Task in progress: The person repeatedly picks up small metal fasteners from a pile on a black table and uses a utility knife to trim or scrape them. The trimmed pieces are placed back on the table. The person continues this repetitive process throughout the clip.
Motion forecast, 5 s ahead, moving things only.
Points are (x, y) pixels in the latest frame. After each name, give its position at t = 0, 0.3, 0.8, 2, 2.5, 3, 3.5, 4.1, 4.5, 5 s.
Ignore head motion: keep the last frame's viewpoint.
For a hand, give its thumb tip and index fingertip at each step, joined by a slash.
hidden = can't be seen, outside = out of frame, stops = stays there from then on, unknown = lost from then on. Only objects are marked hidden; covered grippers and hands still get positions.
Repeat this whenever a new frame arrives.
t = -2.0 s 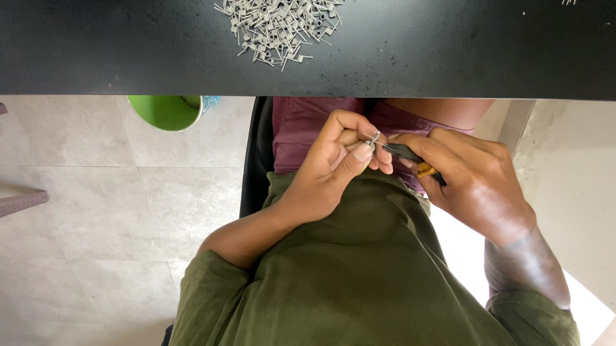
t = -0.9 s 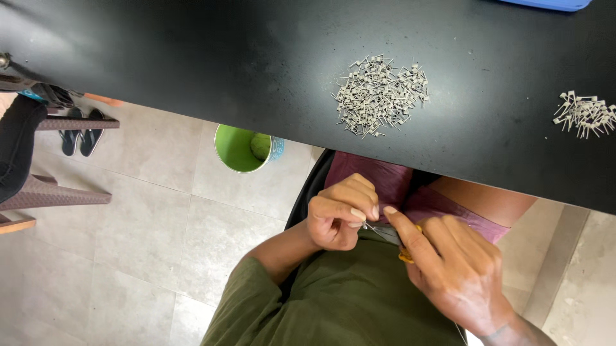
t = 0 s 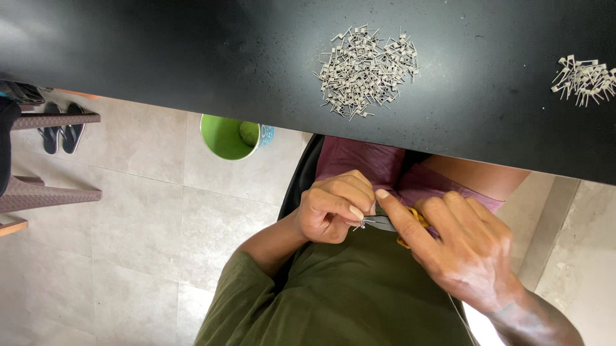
pliers with yellow and black handles: (397, 225) (399, 224) (400, 224) (395, 233) (392, 244) (391, 259) (450, 247) (389, 224) (384, 225) (385, 231)
yellow-handled metal rod tool: (361, 224) (364, 225) (365, 220) (363, 222) (345, 239) (343, 266) (368, 200) (368, 194) (367, 197) (360, 198)
small metal wire coil: (361, 224) (364, 225) (365, 220) (364, 221) (348, 237) (347, 263) (368, 204) (374, 198) (369, 200) (366, 203)
left hand: (360, 212)/(359, 216) (362, 212)/(361, 215) (363, 209)/(363, 215) (364, 213)/(361, 215) (342, 232)/(347, 230) (344, 261)/(347, 261) (366, 197)/(365, 206) (369, 190)/(361, 198) (366, 195)/(359, 200) (358, 197)/(349, 202)
right hand: (408, 204)/(382, 192) (407, 202)/(383, 189) (406, 207)/(383, 188) (408, 217)/(384, 198) (393, 227)/(375, 212) (396, 227)/(373, 230) (443, 252)/(429, 218) (375, 228)/(373, 214) (368, 228)/(368, 213) (369, 231)/(371, 219)

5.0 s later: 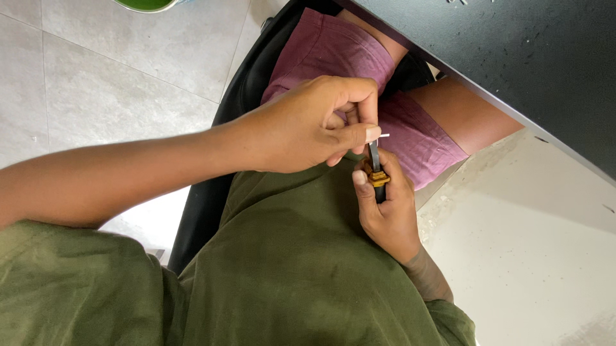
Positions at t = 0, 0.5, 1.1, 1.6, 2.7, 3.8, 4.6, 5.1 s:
pliers with yellow and black handles: (377, 175) (381, 177) (461, 202) (499, 217) (502, 36) (566, 200) (422, 167) (419, 168)
yellow-handled metal rod tool: (381, 136) (376, 141) (455, 175) outside (383, 170) (454, 160) (405, 133) (407, 134)
small metal wire coil: (373, 139) (370, 144) (447, 178) outside hidden hidden hidden hidden
small metal wire coil: hidden hidden hidden hidden hidden (506, 161) (429, 126) (429, 127)
left hand: (378, 132)/(363, 137) (372, 138)/(359, 140) (455, 168)/(428, 173) outside (404, 181)/(392, 187) (474, 180)/(498, 154) (424, 142)/(429, 132) (427, 142)/(430, 132)
right hand: (359, 172)/(359, 155) (361, 176)/(362, 155) (440, 209)/(444, 172) (475, 216)/(482, 182) outside (503, 193)/(555, 171) (406, 161)/(410, 137) (402, 162)/(405, 141)

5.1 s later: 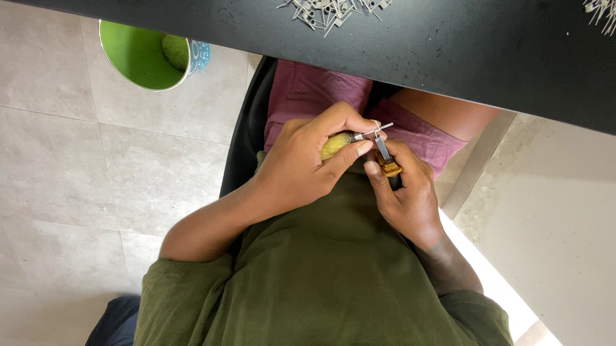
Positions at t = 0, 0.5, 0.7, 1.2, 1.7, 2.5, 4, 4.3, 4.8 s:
pliers with yellow and black handles: (389, 164) (391, 164) (393, 164) (399, 166) (397, 166) (414, 206) (414, 177) (413, 177) (421, 173)
yellow-handled metal rod tool: (348, 139) (351, 128) (354, 130) (374, 132) (344, 141) hidden (405, 142) (407, 142) (392, 145)
small metal wire coil: (377, 128) (376, 124) (376, 125) (379, 130) (380, 135) hidden (401, 147) (401, 146) (393, 145)
left hand: (365, 143)/(369, 133) (362, 131)/(368, 118) (363, 133)/(370, 122) (365, 138)/(376, 130) (376, 130)/(367, 139) (392, 194)/(384, 196) (402, 135)/(402, 158) (404, 134)/(400, 156) (390, 132)/(388, 170)
right hand: (369, 163)/(371, 144) (370, 160)/(369, 144) (372, 160)/(371, 144) (378, 161)/(378, 148) (377, 161)/(377, 150) (396, 199)/(390, 189) (395, 166)/(397, 146) (393, 164)/(395, 149) (402, 162)/(399, 151)

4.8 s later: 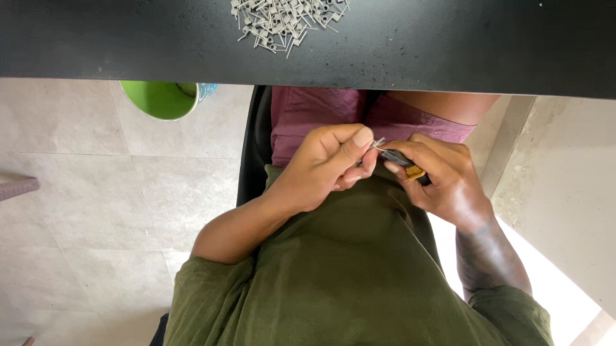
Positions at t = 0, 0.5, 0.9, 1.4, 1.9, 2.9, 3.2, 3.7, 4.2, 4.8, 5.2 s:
pliers with yellow and black handles: (410, 168) (411, 166) (412, 158) (415, 169) (394, 192) (380, 190) (378, 191) (382, 191) (395, 192) (381, 197) (377, 198)
yellow-handled metal rod tool: (372, 146) (356, 164) (362, 152) (372, 148) (342, 185) (333, 193) (332, 194) (337, 195) stops
small metal wire coil: (375, 145) (375, 147) (373, 133) (373, 149) (346, 182) (332, 195) (331, 195) (336, 195) (339, 197) (337, 193) (335, 191)
left hand: (367, 134)/(372, 170) (372, 136)/(372, 175) (358, 138)/(370, 131) (363, 149)/(360, 144) (329, 179)/(333, 173) (329, 179)/(328, 186) (325, 184)/(328, 188) (330, 186)/(334, 186) (337, 179)/(333, 185) (337, 193)/(332, 191) (336, 189)/(329, 186)
right hand: (389, 160)/(385, 149) (390, 156)/(386, 150) (402, 147)/(392, 139) (418, 138)/(402, 139) (407, 171)/(378, 146) (396, 159)/(356, 147) (393, 162)/(355, 148) (390, 160)/(356, 149) (399, 191)/(374, 144) (392, 177)/(362, 157) (394, 173)/(358, 157)

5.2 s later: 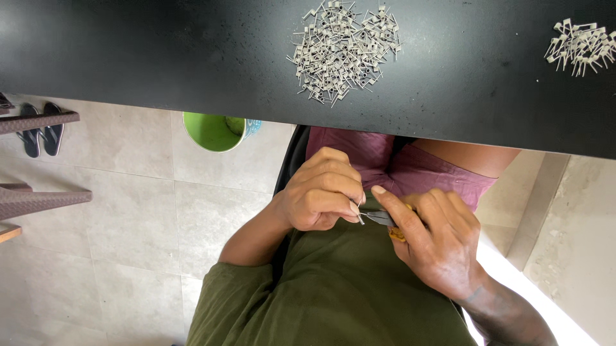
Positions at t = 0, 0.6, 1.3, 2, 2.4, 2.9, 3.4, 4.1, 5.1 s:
pliers with yellow and black handles: (395, 225) (385, 240) (390, 236) (381, 209) (378, 209) (381, 210) (379, 213) (406, 214) (611, 194)
yellow-handled metal rod tool: (360, 219) (336, 247) (344, 245) (358, 177) (357, 181) (355, 181) (353, 185) (358, 191) (435, 214)
small metal wire coil: (359, 213) (339, 242) (345, 247) (370, 181) (367, 184) (367, 185) (363, 189) (358, 196) (488, 75)
left hand: (360, 210)/(354, 207) (332, 236)/(338, 234) (344, 238)/(345, 239) (359, 174)/(350, 182) (356, 179)/(348, 186) (355, 179)/(345, 185) (352, 184)/(341, 189) (356, 192)/(346, 197) (428, 212)/(418, 225)
right hand: (410, 205)/(380, 188) (388, 211)/(366, 211) (401, 203)/(370, 202) (364, 212)/(364, 194) (363, 211)/(360, 197) (364, 210)/(366, 199) (362, 214)/(363, 201) (389, 218)/(383, 196) (557, 160)/(585, 174)

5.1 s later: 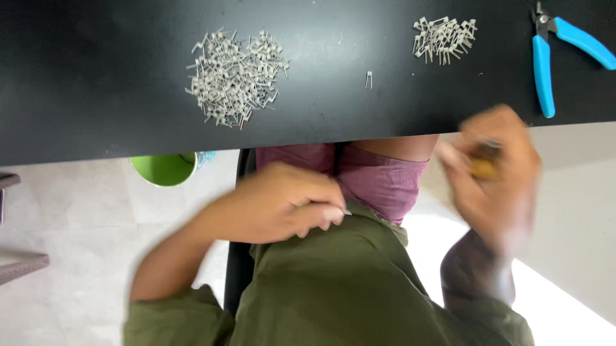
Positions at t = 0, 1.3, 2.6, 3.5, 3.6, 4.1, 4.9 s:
pliers with yellow and black handles: (484, 162) (335, 86) (333, 201) (344, 211) (346, 213) (358, 233) (358, 246)
yellow-handled metal rod tool: (345, 211) (323, 192) (282, 193) (276, 201) (277, 202) (292, 229) (320, 280)
small metal wire coil: hidden hidden (307, 177) (316, 193) (319, 194) (322, 223) (330, 278)
left hand: (337, 212)/(334, 225) (339, 196)/(344, 195) (295, 193)/(295, 185) (296, 188)/(295, 207) (297, 190)/(298, 211) (311, 224)/(317, 233) (325, 274)/(304, 303)
right hand: (440, 141)/(463, 149) (320, 74)/(333, 74) (321, 202)/(318, 181) (324, 211)/(326, 197) (327, 213)/(328, 199) (342, 232)/(340, 227) (337, 227)/(340, 231)

